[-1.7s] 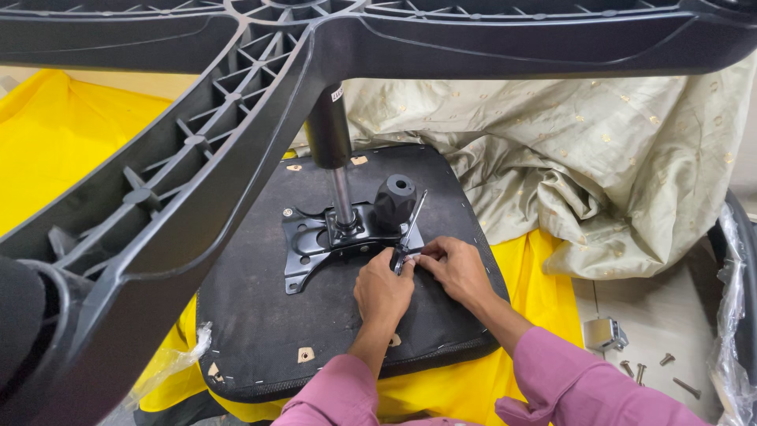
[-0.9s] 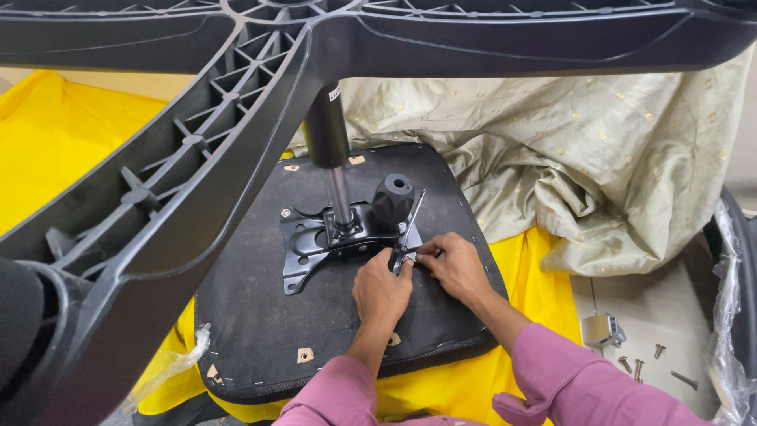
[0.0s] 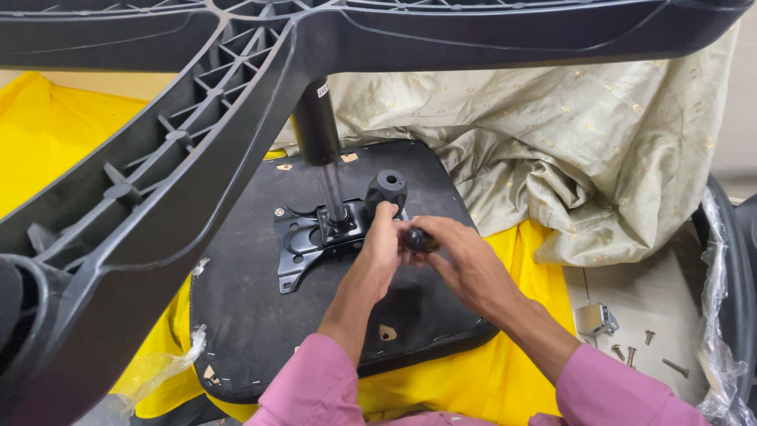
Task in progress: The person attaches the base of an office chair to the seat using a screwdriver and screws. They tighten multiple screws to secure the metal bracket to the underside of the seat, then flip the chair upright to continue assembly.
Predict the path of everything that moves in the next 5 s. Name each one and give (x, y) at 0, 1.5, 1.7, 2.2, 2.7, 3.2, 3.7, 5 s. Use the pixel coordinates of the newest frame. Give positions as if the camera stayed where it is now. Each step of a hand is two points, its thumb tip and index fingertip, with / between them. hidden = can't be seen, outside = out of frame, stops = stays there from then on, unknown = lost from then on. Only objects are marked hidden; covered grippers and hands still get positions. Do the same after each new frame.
black-handled screwdriver: (413, 239) (436, 210) (440, 203) (436, 204) stops
left hand: (390, 205)/(427, 228) (443, 230)/(435, 216) (447, 225)/(435, 205) (448, 220)/(442, 210) (446, 227)/(440, 213) (452, 223)/(445, 193) (448, 221)/(445, 202) (453, 221)/(438, 177)
right hand: (427, 259)/(416, 219) (433, 195)/(433, 163) (429, 187)/(465, 189) (429, 191)/(450, 172) (432, 196)/(443, 179) (429, 195)/(471, 188) (417, 188)/(451, 177) (422, 189)/(435, 170)

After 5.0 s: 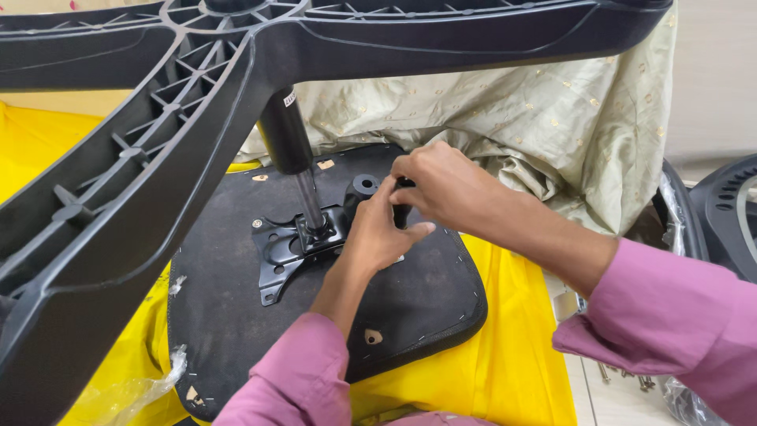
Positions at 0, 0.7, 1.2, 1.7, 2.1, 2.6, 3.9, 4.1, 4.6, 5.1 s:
black-handled screwdriver: (401, 213) (405, 214) (394, 207) (401, 207) (402, 211) (410, 211) (408, 216) (418, 213) (455, 251) (453, 262)
left hand: (423, 226)/(405, 184) (424, 224)/(407, 174) (416, 214)/(400, 193) (412, 227)/(405, 196) (418, 228)/(415, 189) (422, 226)/(407, 199) (421, 235)/(415, 192) (422, 233)/(411, 208) (404, 260)/(395, 254) (402, 257)/(390, 252)
right hand: (388, 198)/(400, 178) (395, 204)/(404, 188) (392, 198)/(423, 178) (382, 211)/(381, 167) (392, 215)/(400, 192) (403, 186)/(444, 187) (391, 214)/(410, 198) (398, 192)/(443, 188) (494, 245)/(487, 264) (491, 266)/(478, 285)

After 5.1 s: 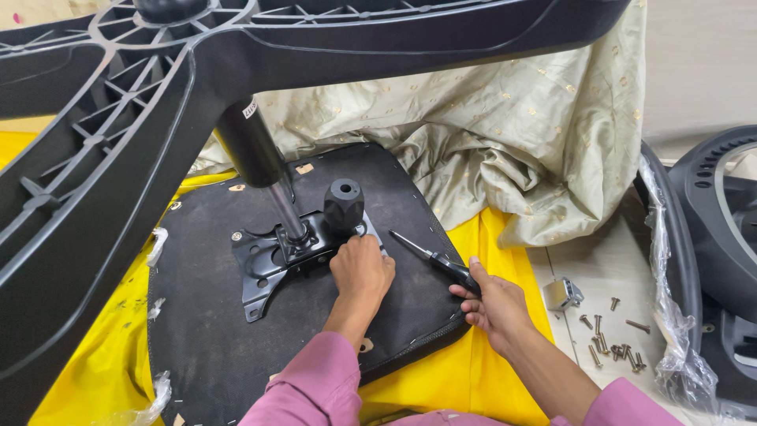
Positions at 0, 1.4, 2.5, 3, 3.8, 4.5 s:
black-handled screwdriver: (436, 259) (438, 264) (436, 264) (416, 272) (391, 249) (413, 269)
silver screw: (383, 251) (383, 254) hidden (371, 262) hidden hidden
left hand: (385, 257)/(373, 254) (380, 262)/(372, 256) (395, 256)/(381, 246) (367, 258)/(367, 254) (396, 269)/(391, 260) (294, 224)/(281, 231)
right hand: (474, 261)/(463, 281) (473, 263)/(465, 285) (473, 264)/(463, 285) (428, 291)/(450, 292) (397, 287)/(383, 261) (426, 267)/(430, 265)

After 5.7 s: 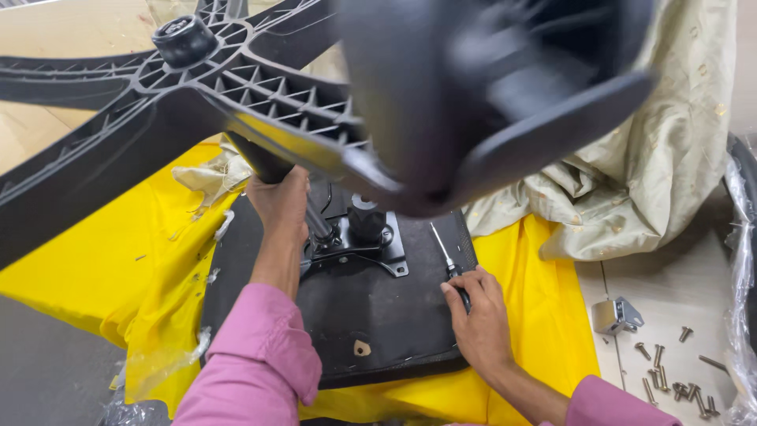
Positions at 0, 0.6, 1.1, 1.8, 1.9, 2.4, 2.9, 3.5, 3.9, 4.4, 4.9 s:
black-handled screwdriver: (452, 270) (444, 309) (418, 282) (394, 269) (392, 279) (401, 282) (401, 280) (366, 318) (381, 298) stops
silver screw: hidden hidden hidden (407, 234) (399, 215) (377, 218) (373, 219) (376, 219) (379, 218) (379, 220) hidden
black chair seat: (337, 278) (317, 297) (304, 287) stops
five-leg chair base with gas lift and bracket: (227, 118) (232, 115) (205, 118) stops
left hand: (306, 160)/(296, 162) (310, 186)/(298, 174) (351, 279)/(349, 288) (386, 286)/(376, 282) (386, 292)/(374, 288) (386, 297)/(373, 285) (386, 296)/(374, 283) (360, 319)/(327, 315) (367, 299)/(343, 300) stops
right hand: (447, 290)/(453, 285) (442, 323)/(444, 325) (414, 291)/(414, 298) (405, 234)/(407, 228) (396, 216)/(396, 205) (377, 219)/(376, 212) (375, 219)/(374, 212) (380, 219)/(378, 212) (381, 219)/(379, 214) (377, 221)/(379, 214) (374, 219)/(384, 214)

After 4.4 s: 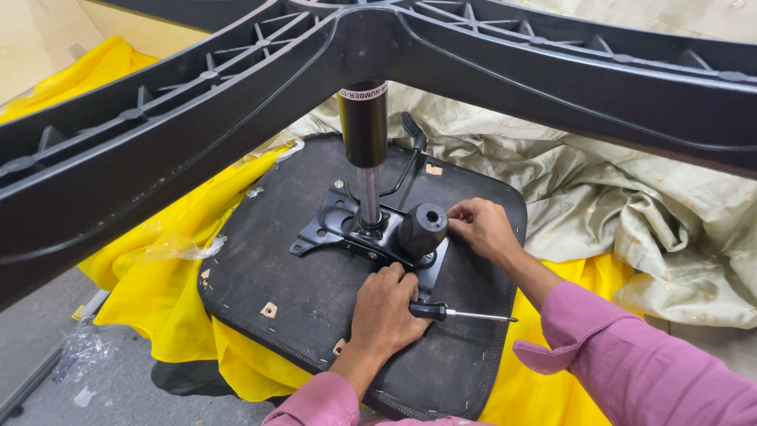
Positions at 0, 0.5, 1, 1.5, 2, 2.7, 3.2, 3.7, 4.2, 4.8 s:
black-handled screwdriver: (446, 312) (447, 310) (446, 312) (447, 313) (447, 314) (459, 307) (503, 175) (491, 185) (521, 207) (489, 193)
left hand: (435, 308)/(411, 300) (437, 309)/(411, 300) (435, 308)/(411, 300) (435, 310)/(411, 302) (437, 310)/(412, 301) (449, 304)/(429, 295) (482, 197)/(454, 135) (439, 208)/(447, 200) (431, 193)/(445, 191) (432, 189)/(447, 186)
right hand: (449, 223)/(451, 217) (446, 220)/(455, 218) (447, 222)/(462, 222) (447, 224)/(452, 219) (456, 224)/(457, 224) (463, 272)/(448, 248) (505, 208)/(502, 191) (486, 179)/(528, 133) (517, 202)/(554, 152) (491, 187)/(517, 137)

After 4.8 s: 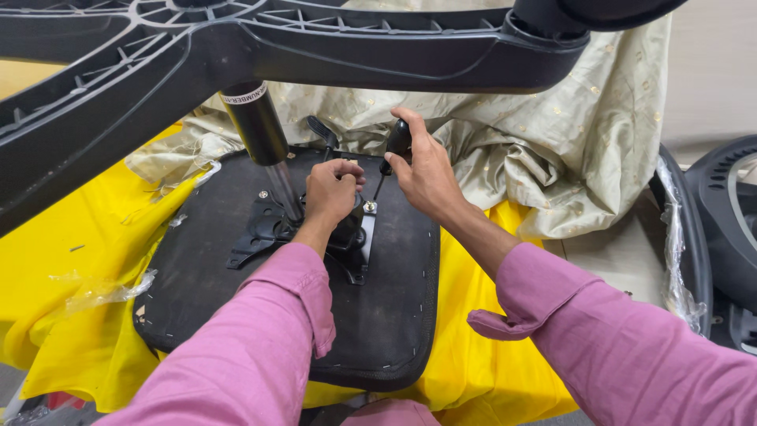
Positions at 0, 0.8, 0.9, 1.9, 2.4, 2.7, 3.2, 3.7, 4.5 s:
black-handled screwdriver: (388, 163) (368, 159) (362, 163) (372, 158) (367, 163) (365, 161) (363, 159) (372, 158) (371, 162)
left hand: (348, 176)/(361, 171) (372, 180)/(359, 169) (382, 177)/(365, 167) (391, 170)/(371, 166) (383, 166)/(374, 162) (387, 169)/(369, 159) (373, 164)/(370, 161) (388, 168)/(377, 164) (382, 178)/(376, 175)
right hand: (389, 158)/(396, 111) (360, 139)/(373, 112) (356, 153)/(387, 141) (360, 139)/(390, 130) (350, 145)/(372, 126) (361, 139)/(390, 136) (365, 153)/(360, 138) (367, 148)/(376, 125) (370, 155)/(362, 127)

